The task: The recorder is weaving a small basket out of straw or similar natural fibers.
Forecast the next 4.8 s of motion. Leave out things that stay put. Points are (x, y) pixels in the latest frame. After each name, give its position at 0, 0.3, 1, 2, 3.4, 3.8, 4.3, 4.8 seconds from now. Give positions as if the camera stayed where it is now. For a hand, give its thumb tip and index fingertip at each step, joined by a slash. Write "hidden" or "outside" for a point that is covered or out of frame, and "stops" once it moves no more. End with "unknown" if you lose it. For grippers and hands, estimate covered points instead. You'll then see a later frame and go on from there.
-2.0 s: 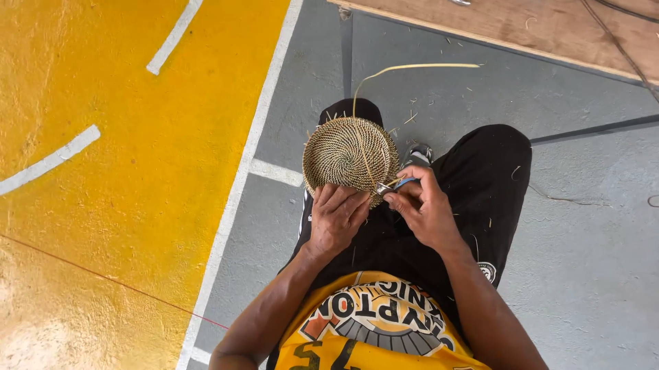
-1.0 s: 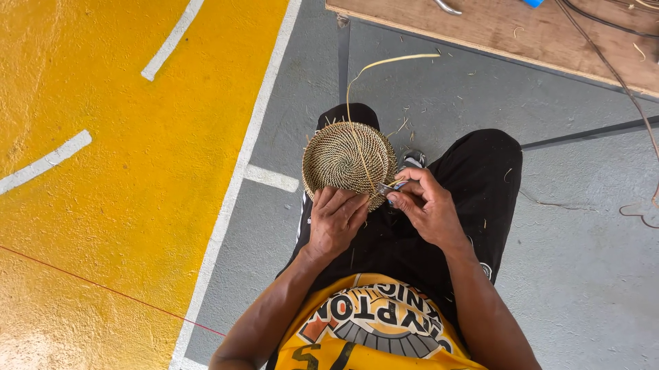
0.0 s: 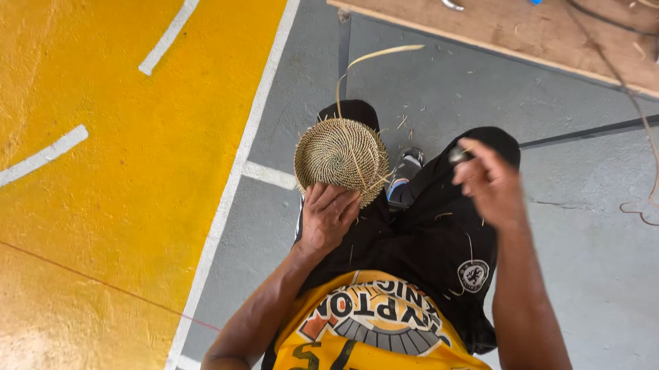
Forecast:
small round woven basket: (341, 163) (347, 164) (348, 163) (343, 164) (346, 158) (347, 156) (376, 165) (415, 201)
small knife: (461, 156) (392, 188) (395, 182) (503, 143) (391, 176) (392, 174) (485, 166) (598, 192)
left hand: (358, 201)/(357, 192) (365, 201)/(365, 191) (368, 202)/(367, 191) (358, 200)/(357, 192) (364, 195)/(364, 187) (364, 195)/(364, 187) (392, 207)/(391, 199) (437, 247)/(435, 237)
right hand: (464, 166)/(463, 142) (386, 198)/(393, 174) (394, 192)/(394, 173) (499, 148)/(495, 133) (389, 187)/(387, 170) (393, 184)/(388, 172) (471, 174)/(475, 153) (575, 171)/(563, 172)

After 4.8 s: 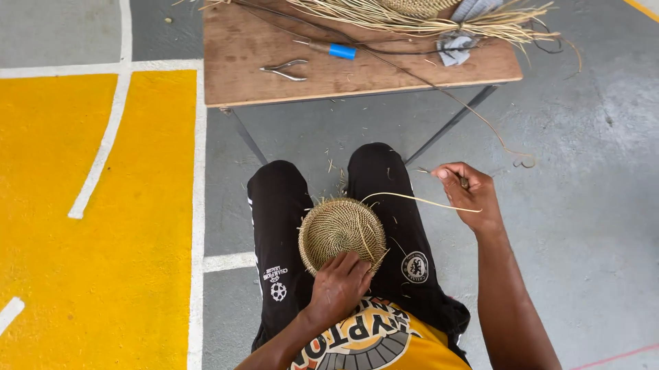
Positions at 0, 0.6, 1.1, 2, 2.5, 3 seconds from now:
small round woven basket: (342, 239) (355, 246) (350, 260) stops
small knife: (461, 181) (478, 139) (599, 58) (582, 52) (601, 51) (614, 63)
left hand: (370, 274)/(364, 266) (374, 274)/(370, 273) (333, 233)/(330, 228) (320, 216)/(317, 214) (365, 127)/(361, 107) (410, 88)/(405, 70)
right hand: (438, 171)/(433, 174) (465, 126)/(453, 134) (593, 62)/(587, 45) (567, 56)/(567, 47) (589, 55)/(586, 52) (576, 67)/(589, 60)

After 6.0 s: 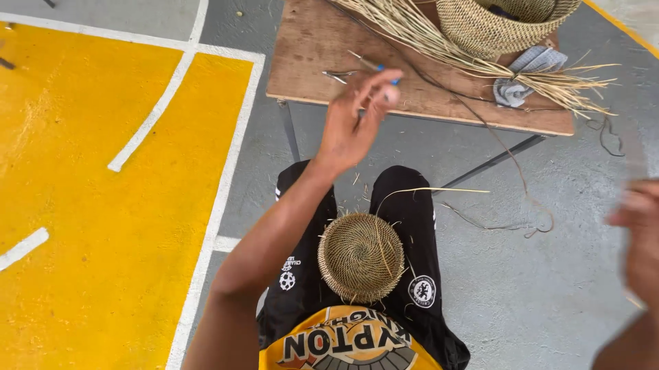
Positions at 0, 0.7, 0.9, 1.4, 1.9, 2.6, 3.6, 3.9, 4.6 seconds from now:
small knife: hidden (492, 249) (478, 238) (458, 223) (432, 220) (419, 229) (407, 197) (431, 185) (413, 184)
long thin tan fiber strand: hidden (237, 185) (231, 175) (282, 242) (289, 263) (285, 263) (289, 278) (284, 273) (267, 261)
left hand: (388, 91)/(398, 66) (114, 176)/(139, 176) (141, 176)/(167, 179) (367, 232)/(370, 227) (385, 225)/(385, 221) (377, 228)/(378, 222) (378, 229)/(385, 232) (377, 227)/(385, 233) (373, 216)/(375, 205)

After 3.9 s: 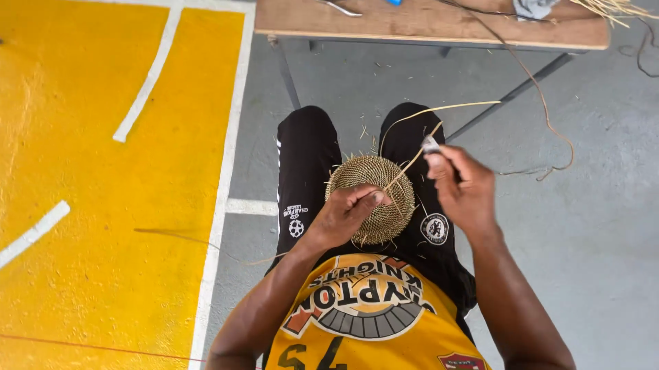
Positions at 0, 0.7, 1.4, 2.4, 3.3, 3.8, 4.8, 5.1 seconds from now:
small knife: (433, 150) (415, 151) (392, 166) (463, 164) (432, 184) (443, 179) (440, 186) (446, 188)
long thin tan fiber strand: (285, 254) (267, 243) (287, 247) (340, 213) (347, 212) (325, 213) (282, 219) (274, 210)
left hand: (378, 201)/(388, 206) (373, 190)/(375, 177) (374, 186)/(373, 179) (359, 205)/(361, 197) (372, 201)/(376, 196) (367, 202)/(369, 200) (386, 202)/(385, 197) (377, 190)/(377, 186)
right hand: (422, 169)/(419, 160) (408, 171)/(409, 166) (395, 175)/(395, 168) (444, 145)/(436, 140) (409, 173)/(403, 168) (429, 161)/(422, 160) (418, 180)/(410, 178) (430, 182)/(422, 179)

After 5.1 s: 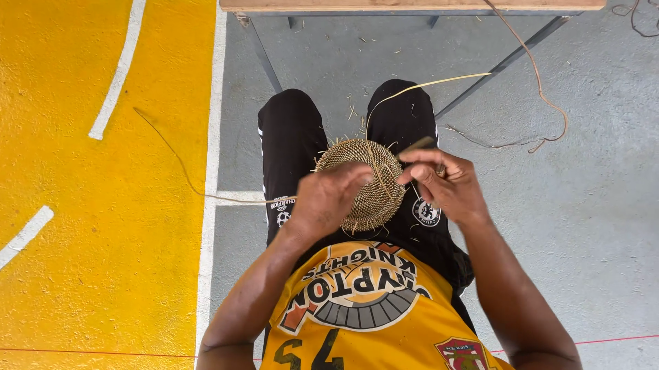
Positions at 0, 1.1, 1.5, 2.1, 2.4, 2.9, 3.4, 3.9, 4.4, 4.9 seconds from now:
small knife: (438, 170) (372, 143) (403, 138) (370, 136) (365, 139) (370, 139) (391, 133) (369, 127) (382, 119) (375, 140)
long thin tan fiber strand: (257, 202) (183, 235) (201, 171) (199, 158) (191, 162) (201, 191) (203, 210) (224, 243) (230, 245) (233, 256)
left hand: (365, 176)/(365, 172) (261, 175)/(266, 160) (318, 146)/(319, 137) (324, 141)/(321, 137) (322, 139)/(322, 136) (325, 140)/(323, 137) (330, 130)/(328, 125) (350, 139)/(349, 134) (339, 147)/(338, 144) (344, 152)/(347, 148)
right hand: (421, 165)/(412, 161) (360, 156)/(366, 145) (377, 151)/(376, 137) (358, 143)/(359, 139) (357, 148)/(356, 136) (363, 141)/(363, 134) (394, 136)/(388, 135) (370, 136)/(375, 118) (409, 116)/(409, 107) (368, 149)/(373, 125)

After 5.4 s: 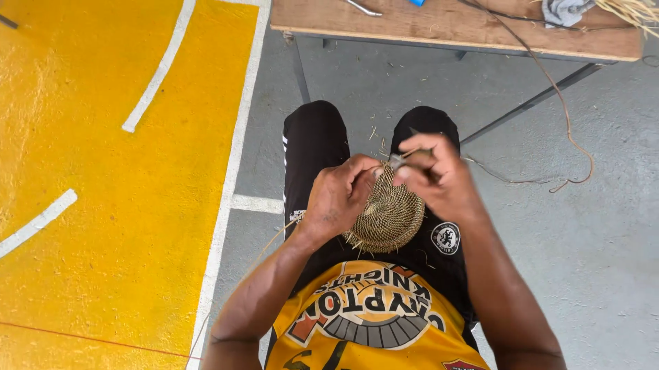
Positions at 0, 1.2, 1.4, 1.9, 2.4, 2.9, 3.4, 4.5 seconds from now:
small knife: (404, 163) (407, 168) (406, 170) (388, 176) (389, 172) stops
left hand: (374, 173)/(376, 168) (370, 189)/(375, 183) (361, 186)/(364, 182) (368, 181)/(371, 178) (365, 186)/(370, 184) (360, 189)/(365, 185) (360, 192)/(364, 189) (355, 196)/(359, 191)
right hand: (408, 169)/(413, 143) (414, 175)/(417, 162) (431, 167)/(431, 156) (392, 179)/(397, 158) (394, 178)/(398, 164) (395, 180)/(396, 166) (396, 180)/(396, 167) (394, 186)/(392, 169)

